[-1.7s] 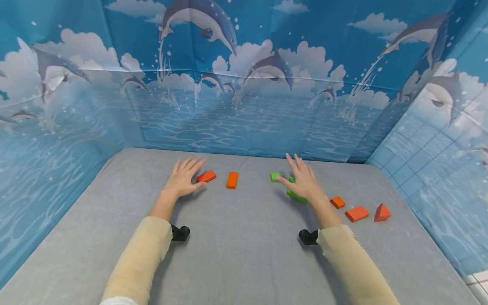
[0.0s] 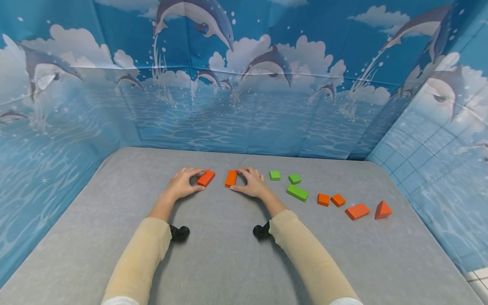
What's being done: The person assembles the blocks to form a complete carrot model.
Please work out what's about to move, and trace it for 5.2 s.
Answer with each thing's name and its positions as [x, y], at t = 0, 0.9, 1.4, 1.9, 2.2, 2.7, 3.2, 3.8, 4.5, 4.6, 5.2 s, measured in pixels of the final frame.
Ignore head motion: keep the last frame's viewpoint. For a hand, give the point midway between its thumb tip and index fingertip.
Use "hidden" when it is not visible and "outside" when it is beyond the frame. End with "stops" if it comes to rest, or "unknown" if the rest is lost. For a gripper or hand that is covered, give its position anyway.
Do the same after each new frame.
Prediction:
orange rectangular block: [231, 178] [234, 179] [249, 193] [261, 202] stops
red-orange rectangular block: [206, 178] [205, 178] [205, 179] [204, 178] [209, 178] [241, 193] [250, 201] stops
left hand: [213, 179] [214, 179] [214, 178] [213, 178] [218, 178] [250, 194] [259, 201] [259, 203] [219, 181] [210, 180] [183, 186]
right hand: [241, 178] [243, 180] [259, 193] [270, 202] stops

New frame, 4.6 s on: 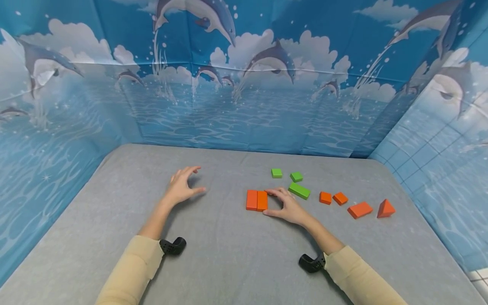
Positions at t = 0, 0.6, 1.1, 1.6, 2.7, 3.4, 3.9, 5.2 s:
orange rectangular block: [176, 184] [177, 184] [184, 182] [222, 186] [242, 199] stops
left hand: [211, 178] [185, 184] [192, 182] [230, 186] [250, 200] [248, 196] stops
right hand: [272, 202] [272, 202] [272, 201] [272, 201] [272, 201] [272, 201] [316, 185] [330, 193]

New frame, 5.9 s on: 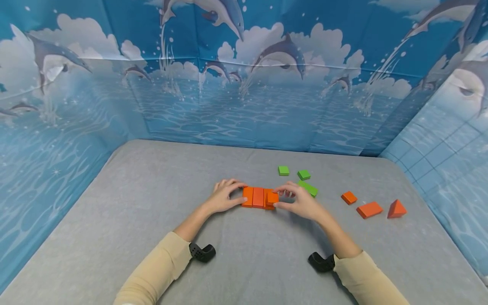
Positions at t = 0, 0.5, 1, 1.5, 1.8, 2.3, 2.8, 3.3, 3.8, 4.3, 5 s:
small orange square block: [273, 198] [254, 210] stops
small orange square block: [349, 197] [349, 197] [349, 197] [349, 197] [349, 197] [349, 197] [349, 197] [349, 198] [346, 197] [333, 186] [278, 200]
right hand: [281, 200] [262, 210] [261, 211] [261, 212] [261, 212] [291, 193] [346, 187] [358, 196] [354, 197] [343, 187] [286, 202]

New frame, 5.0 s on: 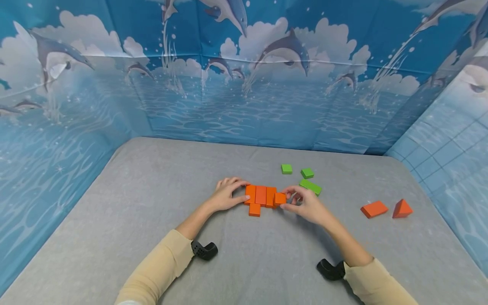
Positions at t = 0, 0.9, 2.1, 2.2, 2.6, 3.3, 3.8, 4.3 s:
small orange square block: [281, 199] [266, 211] stops
red-orange rectangular block: [374, 209] [374, 209] [374, 209] [374, 209] [374, 209] [374, 209] [373, 209] [358, 203]
right hand: [289, 201] [275, 213] [276, 211] [281, 207] [338, 192] [385, 207] [383, 210] [368, 204]

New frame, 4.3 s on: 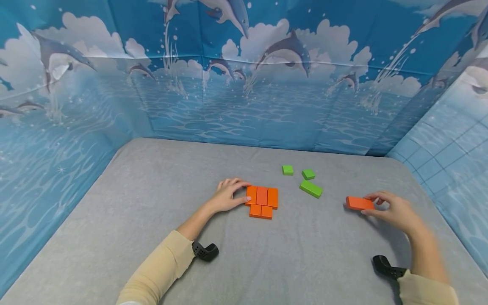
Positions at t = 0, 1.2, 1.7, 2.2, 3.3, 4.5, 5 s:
red-orange rectangular block: [360, 204] [264, 219] [260, 222] stops
red-orange triangular block: [403, 210] [403, 210] [403, 210] [403, 210] hidden [397, 211] [393, 207]
right hand: [370, 206] [275, 221] [271, 224] [273, 225] [367, 191] [403, 210] [399, 207]

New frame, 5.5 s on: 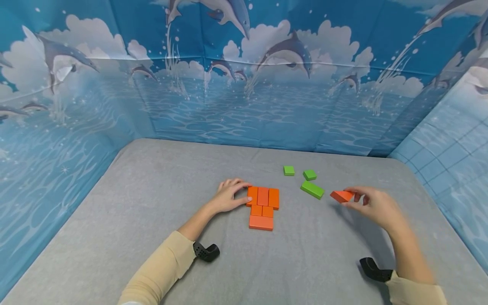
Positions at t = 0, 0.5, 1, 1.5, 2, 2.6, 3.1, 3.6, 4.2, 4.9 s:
red-orange triangular block: [342, 197] [288, 209] [263, 226] [260, 230] stops
long green block: [313, 190] [313, 190] [313, 190] [313, 190] [313, 190] [313, 190] [313, 190] [313, 190] [313, 190] [277, 178]
right hand: [352, 199] [297, 211] [272, 228] [268, 231] [268, 232] [270, 232] [307, 191] [327, 191] [327, 194] [290, 179]

